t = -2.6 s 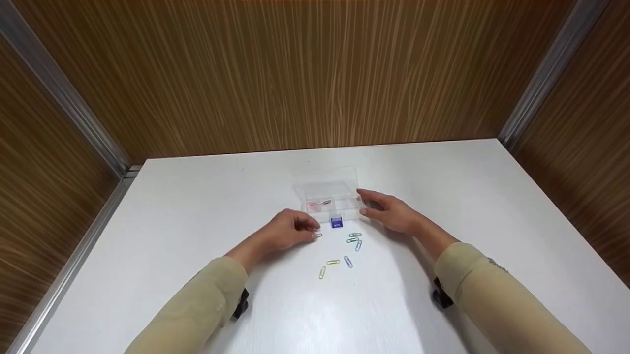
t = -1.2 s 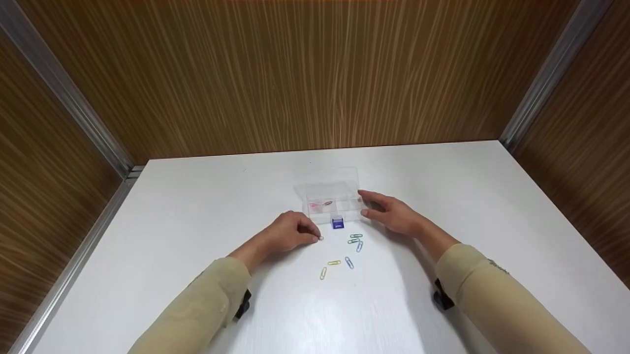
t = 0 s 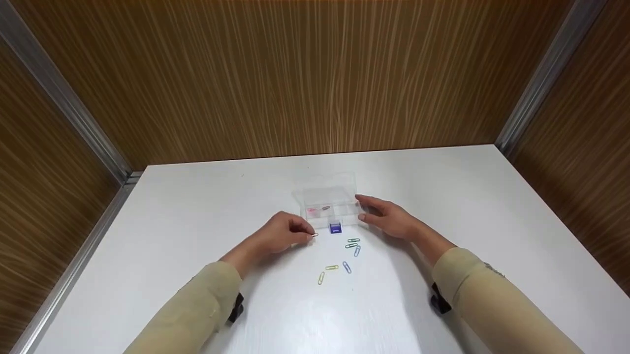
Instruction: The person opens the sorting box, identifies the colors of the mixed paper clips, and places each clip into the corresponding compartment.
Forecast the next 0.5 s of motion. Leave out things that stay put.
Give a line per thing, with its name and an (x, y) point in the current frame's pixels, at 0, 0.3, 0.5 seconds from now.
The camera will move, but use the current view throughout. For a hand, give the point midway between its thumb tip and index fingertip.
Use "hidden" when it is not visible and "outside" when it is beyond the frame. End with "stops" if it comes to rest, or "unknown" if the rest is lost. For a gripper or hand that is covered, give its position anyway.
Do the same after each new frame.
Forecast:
red paper clip: (314, 236) (305, 218) (304, 204)
left hand: (318, 234) (310, 217) (309, 204)

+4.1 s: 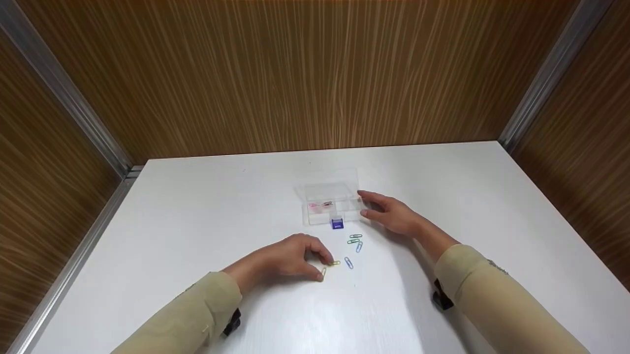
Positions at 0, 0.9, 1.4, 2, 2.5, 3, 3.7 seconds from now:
yellow paper clip: (324, 272) (324, 274) (324, 272) (325, 270) (325, 266) (327, 249) (332, 197)
left hand: (332, 270) (331, 273) (331, 272) (329, 270) (331, 266) (332, 246) (335, 193)

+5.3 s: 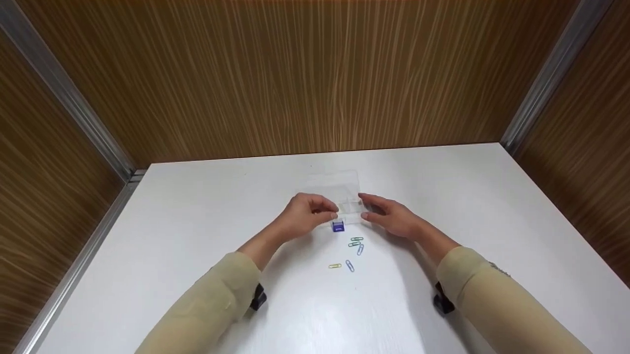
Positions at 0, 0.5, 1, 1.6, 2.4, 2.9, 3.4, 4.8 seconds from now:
left hand: (343, 210) (340, 246) (340, 258) (341, 262) stops

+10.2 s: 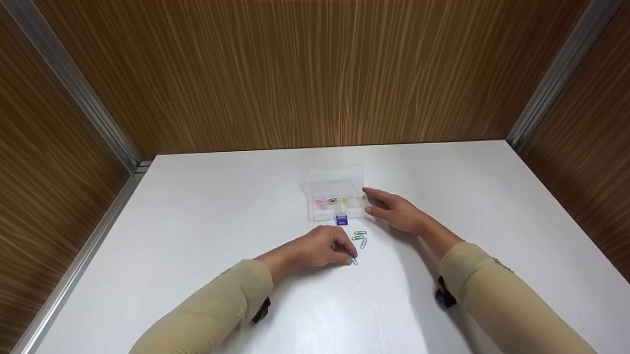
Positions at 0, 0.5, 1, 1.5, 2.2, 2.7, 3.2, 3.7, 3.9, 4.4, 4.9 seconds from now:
blue paper clip: (353, 260) (353, 261) (353, 261) (352, 260) (352, 245) (335, 204) (327, 199) (323, 204) (322, 204) (324, 211) (324, 211)
left hand: (358, 257) (356, 259) (355, 259) (355, 257) (354, 241) (335, 204) (326, 197) (322, 202) (322, 203) (321, 199) (342, 203)

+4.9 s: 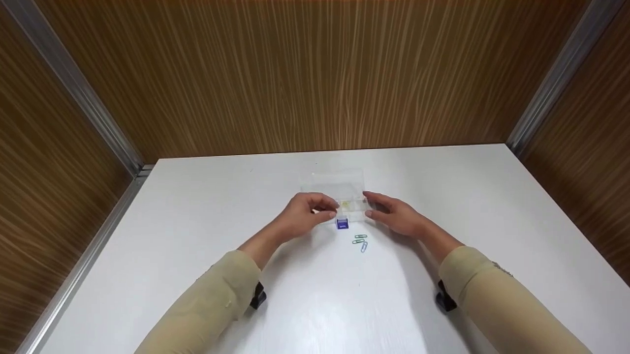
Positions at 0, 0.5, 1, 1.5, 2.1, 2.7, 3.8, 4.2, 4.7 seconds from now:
left hand: (343, 208) (360, 233) (366, 242) (366, 242) (368, 250) (364, 250) stops

